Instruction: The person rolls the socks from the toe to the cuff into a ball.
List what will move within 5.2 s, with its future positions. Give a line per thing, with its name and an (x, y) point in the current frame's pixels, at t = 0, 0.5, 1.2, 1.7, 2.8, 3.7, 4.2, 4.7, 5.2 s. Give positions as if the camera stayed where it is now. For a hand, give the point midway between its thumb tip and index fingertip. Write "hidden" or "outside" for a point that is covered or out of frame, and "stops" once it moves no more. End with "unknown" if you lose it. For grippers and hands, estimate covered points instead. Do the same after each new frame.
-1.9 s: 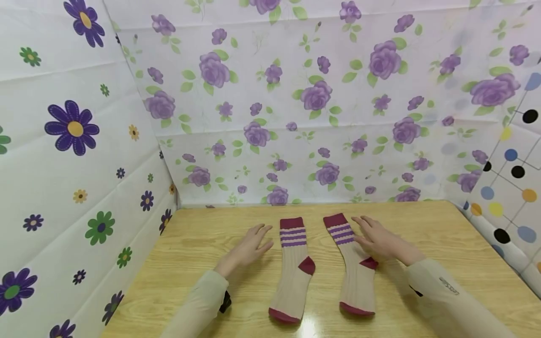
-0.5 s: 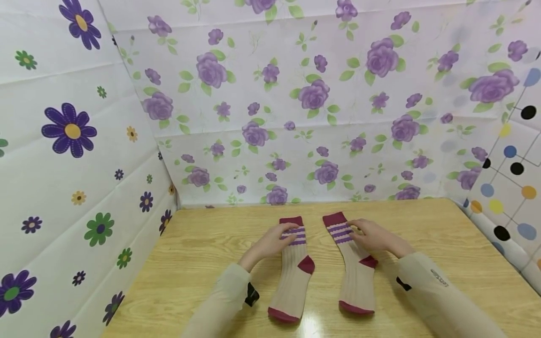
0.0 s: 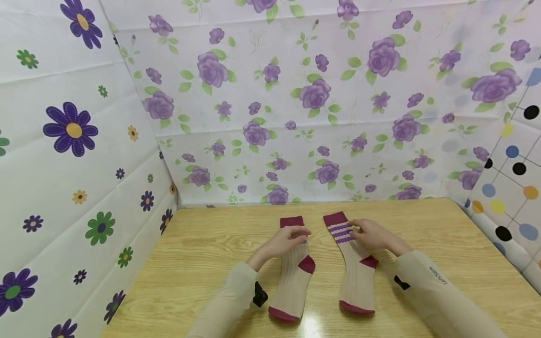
beige sock with purple stripes and maroon cuff: (357, 265) (357, 265) (357, 265) (356, 264) (357, 265) (353, 265) (347, 263) (341, 262) (335, 261)
left hand: (304, 233) (311, 239) (324, 248) (336, 254) (346, 260) (345, 268) (340, 274) (333, 277) (327, 278)
right hand: (342, 227) (343, 228) (345, 231) (347, 232) (348, 236) (338, 229) (337, 225) (333, 221) (329, 220)

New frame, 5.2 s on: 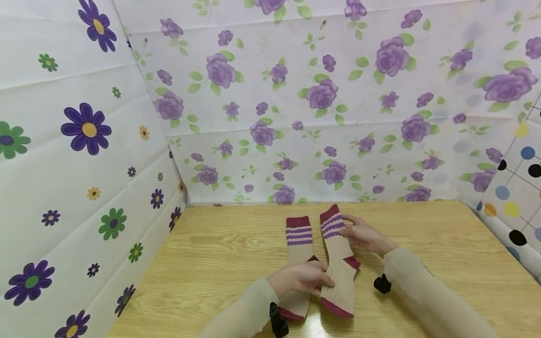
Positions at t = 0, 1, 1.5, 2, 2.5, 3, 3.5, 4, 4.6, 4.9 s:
beige sock with purple stripes and maroon cuff: (341, 262) (329, 260) (323, 262) (313, 262) (304, 262) (300, 261) stops
left hand: (333, 278) (320, 278) (312, 282) (300, 284) (291, 288) (283, 290) (273, 291) (273, 288) (276, 275) (283, 277)
right hand: (335, 221) (324, 220) (318, 221) (311, 221) (303, 221) (299, 222) (301, 228) (299, 235) (300, 247) (298, 252)

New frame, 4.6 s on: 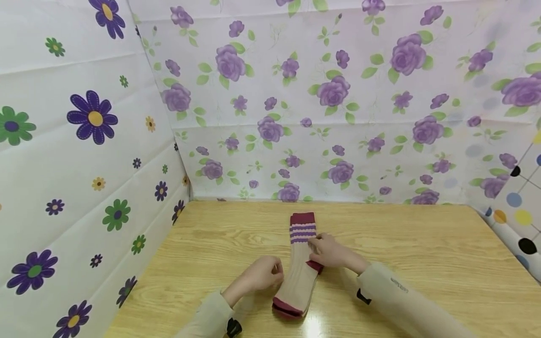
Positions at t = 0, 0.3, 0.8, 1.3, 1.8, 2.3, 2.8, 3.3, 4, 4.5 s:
left hand: (279, 274) (287, 276) (287, 276) (288, 286) (282, 308) (289, 299) (288, 298) (288, 305) (293, 295) (293, 291)
right hand: (305, 246) (303, 251) (300, 260) (297, 274) (295, 299) (292, 305) (292, 300) (293, 297) (295, 300) (298, 297)

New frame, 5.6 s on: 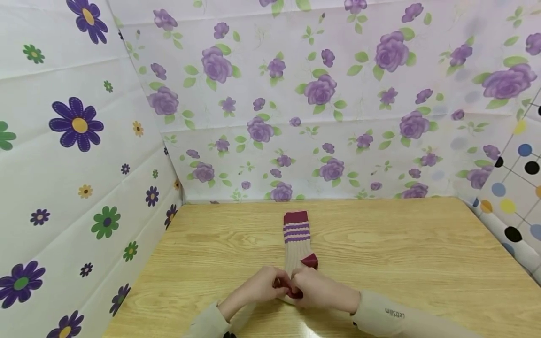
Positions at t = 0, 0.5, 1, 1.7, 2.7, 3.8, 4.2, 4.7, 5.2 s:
left hand: (287, 287) (285, 292) (283, 292) (284, 288) (288, 278) (289, 274) (288, 270) stops
right hand: (293, 296) (293, 294) (293, 293) (292, 288) (297, 279) (295, 275) (294, 279) (297, 280) (299, 274)

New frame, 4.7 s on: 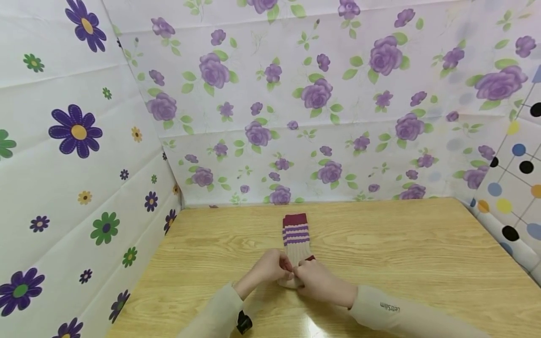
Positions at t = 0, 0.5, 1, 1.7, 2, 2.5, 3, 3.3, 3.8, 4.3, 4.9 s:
right hand: (297, 282) (298, 277) (296, 277) (296, 272) (296, 271) (296, 268) (293, 266) (298, 267) (299, 266) stops

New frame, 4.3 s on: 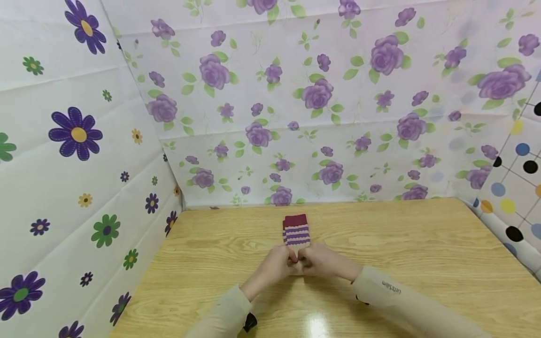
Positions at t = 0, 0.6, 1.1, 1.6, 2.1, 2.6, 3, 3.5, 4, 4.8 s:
left hand: (295, 263) (296, 270) (296, 269) (296, 266) (291, 262) (296, 263) (298, 267) (298, 261) (298, 259) (296, 249)

